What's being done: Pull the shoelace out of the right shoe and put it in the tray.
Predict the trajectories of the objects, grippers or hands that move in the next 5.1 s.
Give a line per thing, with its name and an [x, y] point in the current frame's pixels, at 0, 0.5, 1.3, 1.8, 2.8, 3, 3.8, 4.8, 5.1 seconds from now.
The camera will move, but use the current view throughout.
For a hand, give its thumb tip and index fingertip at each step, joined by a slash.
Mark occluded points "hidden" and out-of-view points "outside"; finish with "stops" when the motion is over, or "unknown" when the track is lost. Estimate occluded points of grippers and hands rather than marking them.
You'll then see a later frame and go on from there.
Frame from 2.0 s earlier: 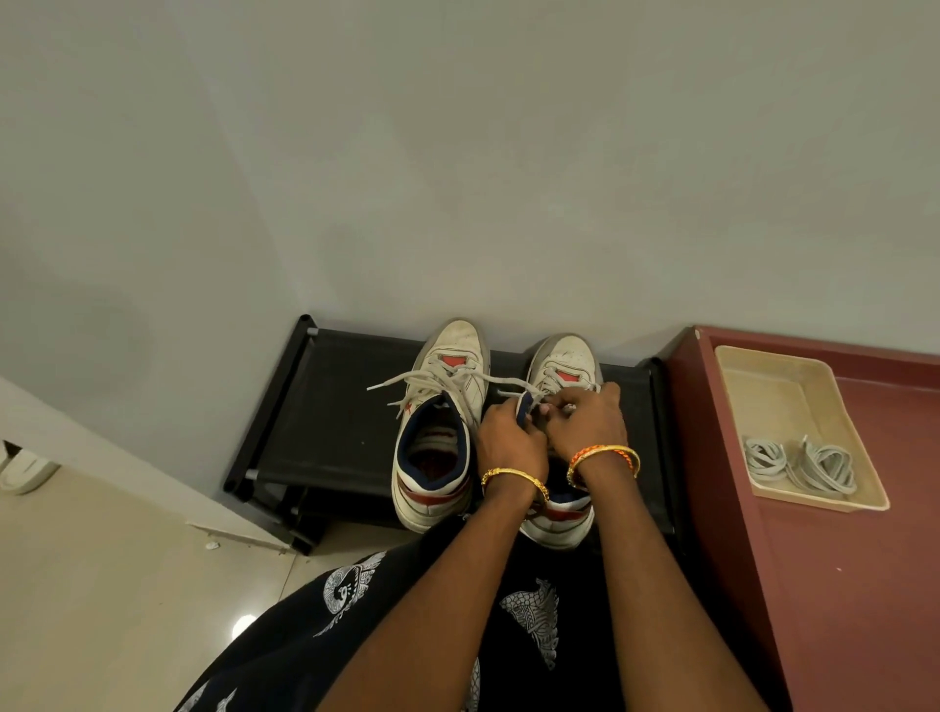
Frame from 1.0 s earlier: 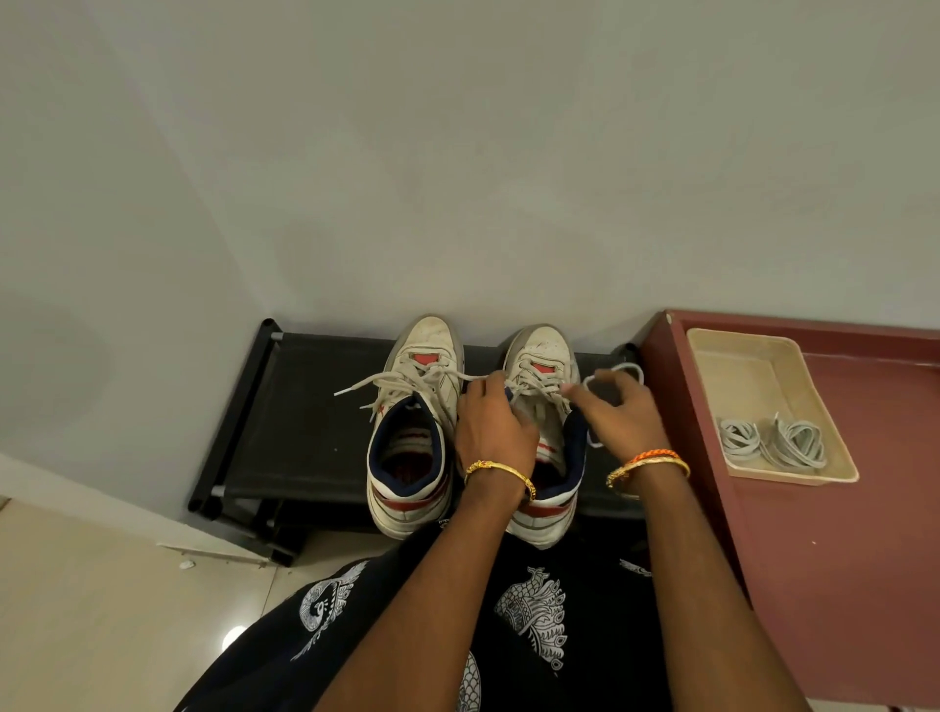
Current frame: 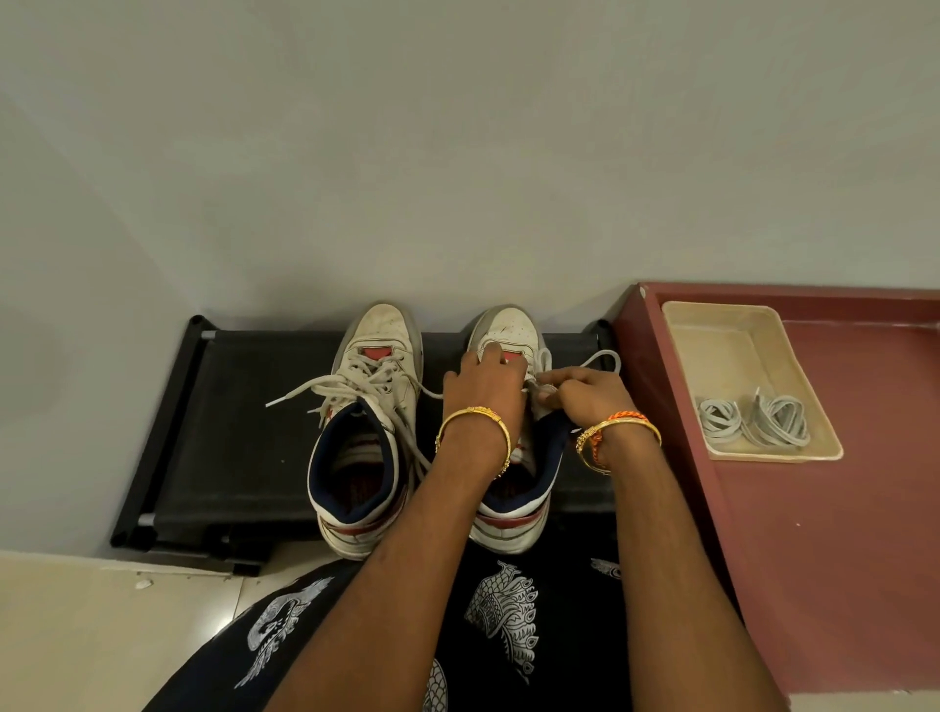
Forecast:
off-white shoelace: [533, 373] [499, 371] [524, 372] [490, 374] [478, 371] [482, 376] [504, 366] [486, 372] [482, 371]
left hand: [517, 387]/[514, 358] [459, 364]/[467, 357] [494, 363]/[502, 355] [452, 322]/[460, 325] [353, 300]/[349, 297] [426, 305]/[424, 298] [465, 331]/[468, 335] [479, 400]/[467, 402] [474, 395]/[474, 388]
right hand: [548, 400]/[537, 378] [544, 399]/[538, 392] [545, 399]/[539, 391] [541, 397]/[536, 392] [541, 396]/[537, 391] [540, 396]/[537, 393] [549, 396]/[541, 394] [495, 382]/[508, 366] [490, 379]/[498, 372]

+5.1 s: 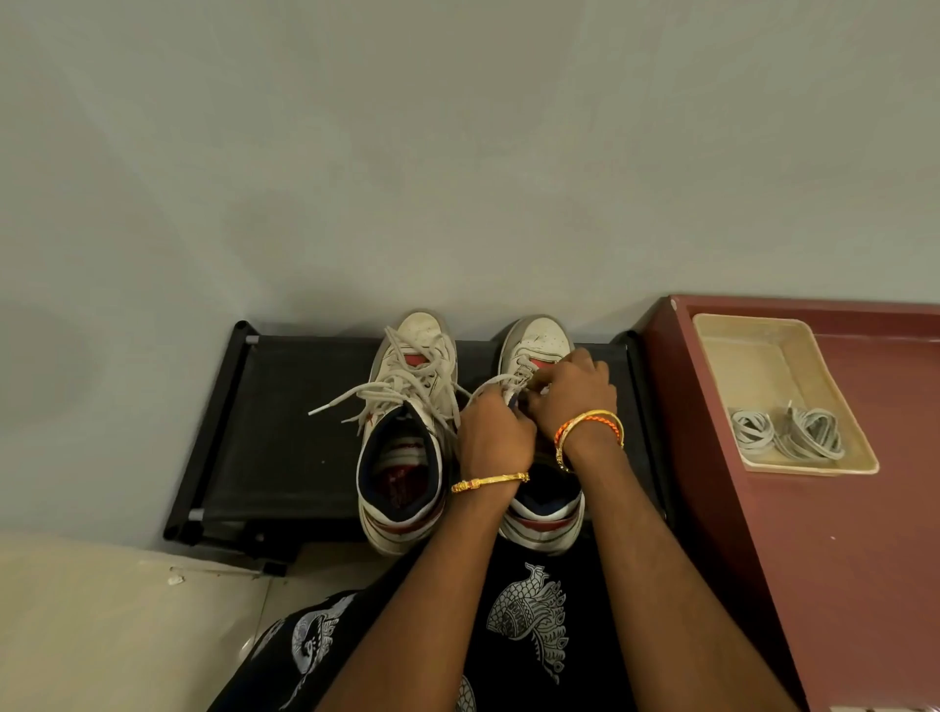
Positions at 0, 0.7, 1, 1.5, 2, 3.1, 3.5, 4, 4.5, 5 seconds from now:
off-white shoelace: [517, 379] [528, 374] [514, 377] [559, 379] [511, 381] [518, 381] [551, 386] [513, 380] [555, 383] [553, 376]
left hand: [511, 403]/[509, 395] [508, 411]/[518, 397] [499, 410]/[516, 404] [496, 404]/[502, 391] [494, 410]/[508, 408] [491, 407]/[506, 411] [490, 406]/[498, 405] [492, 412]/[503, 411] [504, 397]/[504, 377] [537, 377]/[549, 360]
right hand: [525, 387]/[532, 380] [555, 368]/[553, 362] [517, 386]/[523, 375] [647, 351]/[641, 353] [512, 395]/[515, 394] [538, 387]/[526, 396] [614, 361]/[610, 374] [516, 390]/[520, 398] [628, 367]/[655, 374] [558, 392]/[563, 394]

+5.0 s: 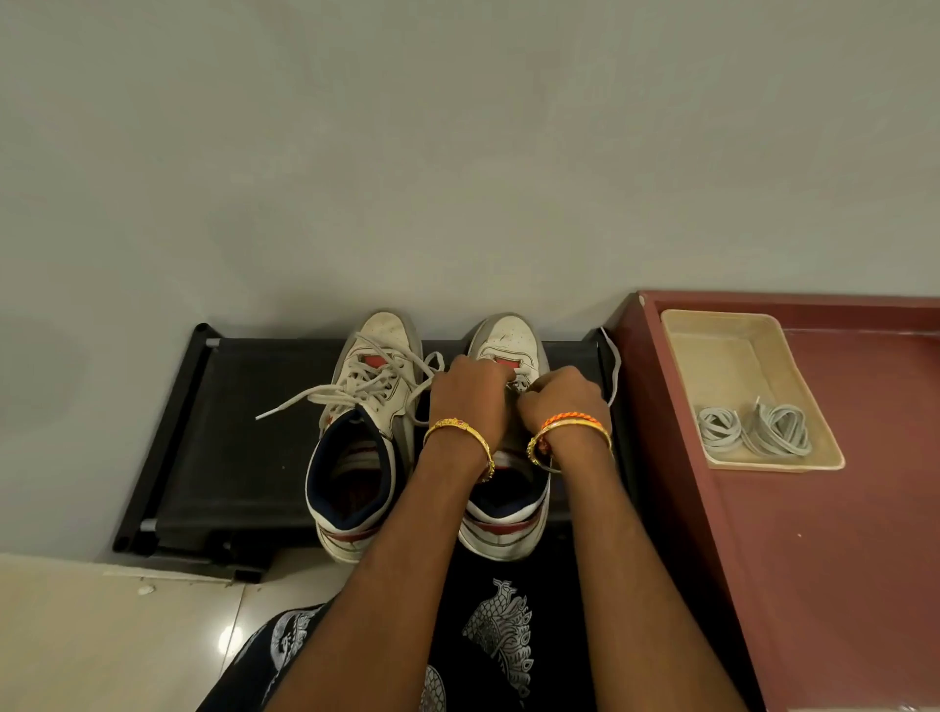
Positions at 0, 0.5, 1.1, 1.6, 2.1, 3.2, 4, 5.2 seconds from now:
off-white shoelace: [517, 374] [526, 378] [510, 377] [526, 379] [498, 364] [495, 359] [524, 375] [491, 361]
left hand: [500, 376]/[514, 358] [522, 391]/[517, 369] [502, 363]/[477, 370] [518, 380]/[516, 370] [455, 312]/[458, 310] [451, 303]/[457, 300] [517, 384]/[510, 368] [500, 377]/[476, 361]
right hand: [522, 390]/[530, 393] [549, 400]/[545, 398] [546, 405]/[545, 403] [549, 399]/[544, 408] [551, 396]/[546, 399] [552, 398]/[549, 404] [550, 394]/[548, 403] [501, 378]/[500, 365]

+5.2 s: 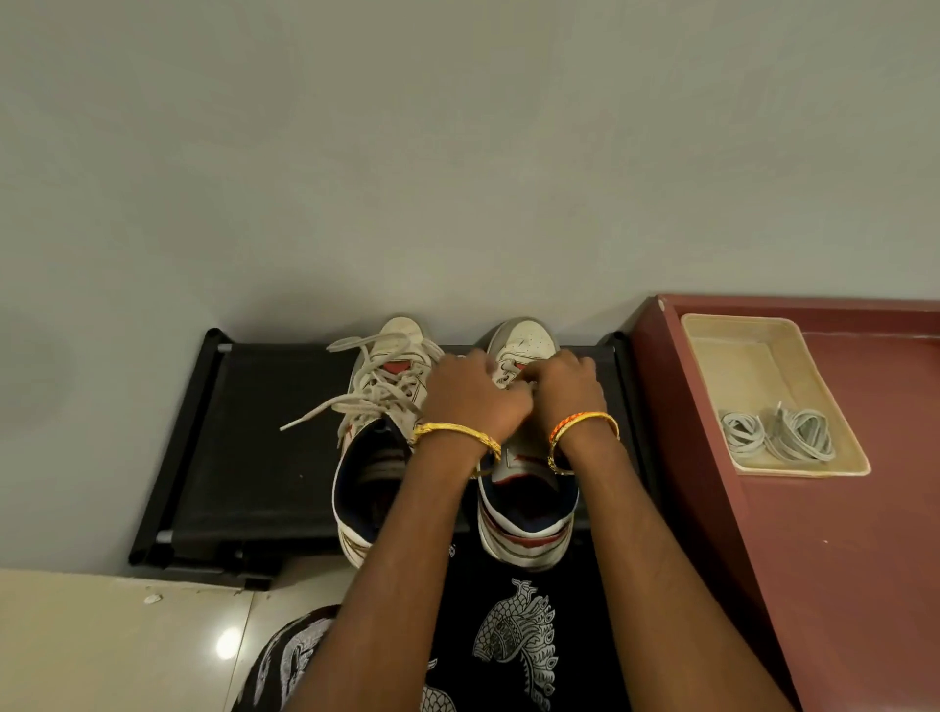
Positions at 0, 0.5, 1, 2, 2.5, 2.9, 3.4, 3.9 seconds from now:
off-white shoelace: [510, 368] [506, 377] [530, 381] [528, 384] [517, 387] [488, 383] [536, 387] [491, 384]
left hand: [524, 386]/[496, 369] [497, 406]/[499, 381] [489, 413]/[492, 392] [469, 415]/[477, 390] [471, 414]/[479, 389] [469, 417]/[478, 390] [473, 409]/[482, 385] [471, 410]/[479, 387]
right hand: [521, 386]/[518, 372] [518, 379]/[524, 376] [600, 373]/[595, 371] [602, 358]/[605, 363] [561, 360]/[563, 348] [501, 385]/[504, 377] [613, 366]/[604, 375] [499, 393]/[507, 383]

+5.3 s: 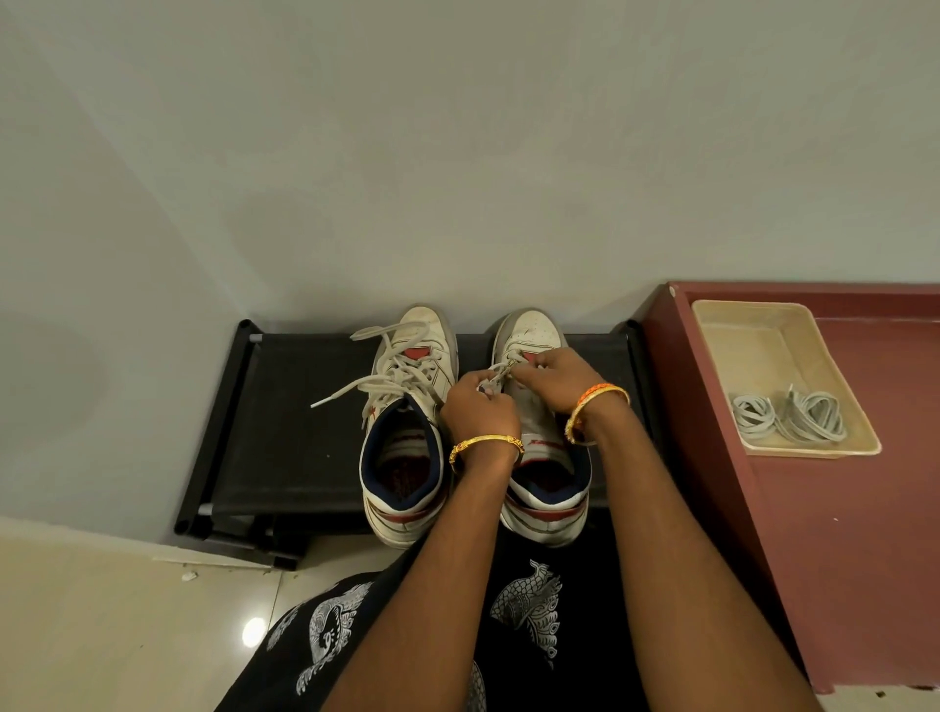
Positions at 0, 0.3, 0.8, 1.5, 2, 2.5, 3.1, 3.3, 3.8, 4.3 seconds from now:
off-white shoelace: [504, 370] [550, 367] [570, 379] [556, 371] [553, 373] [531, 365] [548, 355] [528, 345] [544, 351] [542, 349]
left hand: [483, 393]/[489, 374] [481, 397]/[487, 374] [499, 387]/[496, 366] [533, 374]/[544, 356] [553, 374]/[543, 361] [497, 334]/[495, 342] [538, 348]/[540, 351] [504, 297]/[507, 299] [539, 344]/[537, 341] [518, 332]/[525, 337]
right hand: [514, 368]/[518, 389] [589, 334]/[591, 358] [639, 310]/[663, 314] [573, 377]/[578, 384] [580, 378]/[585, 376] [583, 378]/[582, 383] [580, 372]/[584, 380] stops

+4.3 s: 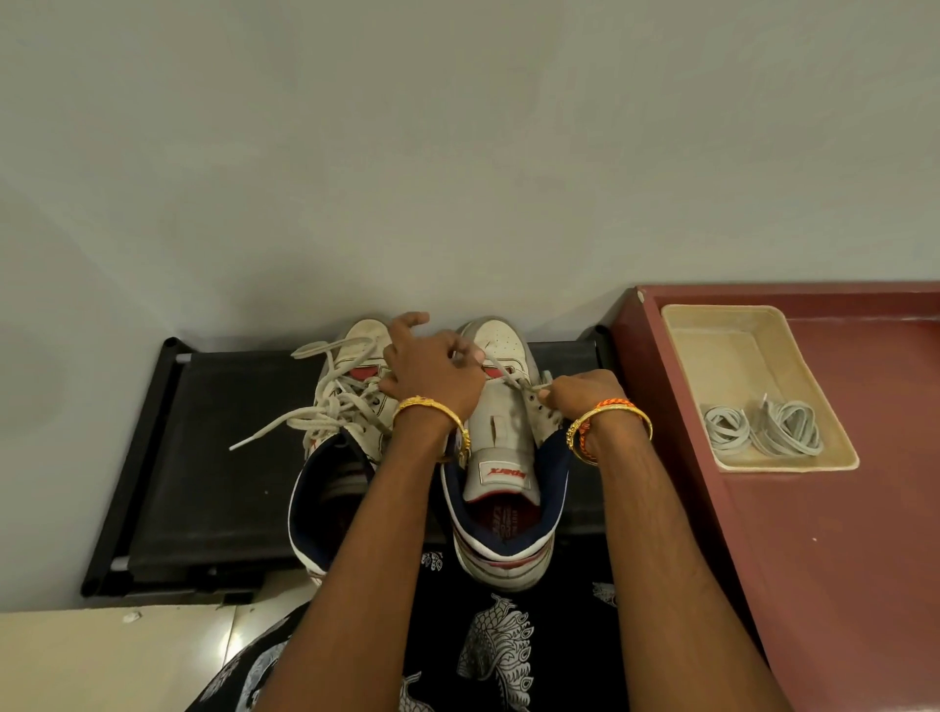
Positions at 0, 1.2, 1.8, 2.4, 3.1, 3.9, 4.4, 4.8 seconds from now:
off-white shoelace: [499, 368] [476, 365] [506, 375] [452, 378] [465, 373] [469, 381] [456, 379] [491, 382]
left hand: [473, 350]/[480, 356] [409, 315]/[421, 312] [505, 372]/[495, 370] [340, 323]/[341, 322] [460, 407]/[464, 403] [468, 413]/[475, 405] [459, 423]/[465, 423] [447, 423]/[456, 418]
right hand: [543, 386]/[548, 398] [549, 393]/[544, 400] [545, 394]/[541, 403] [550, 395]/[550, 401] [485, 380]/[485, 368] [537, 352]/[532, 349] [492, 380]/[497, 370] [634, 363]/[639, 369]

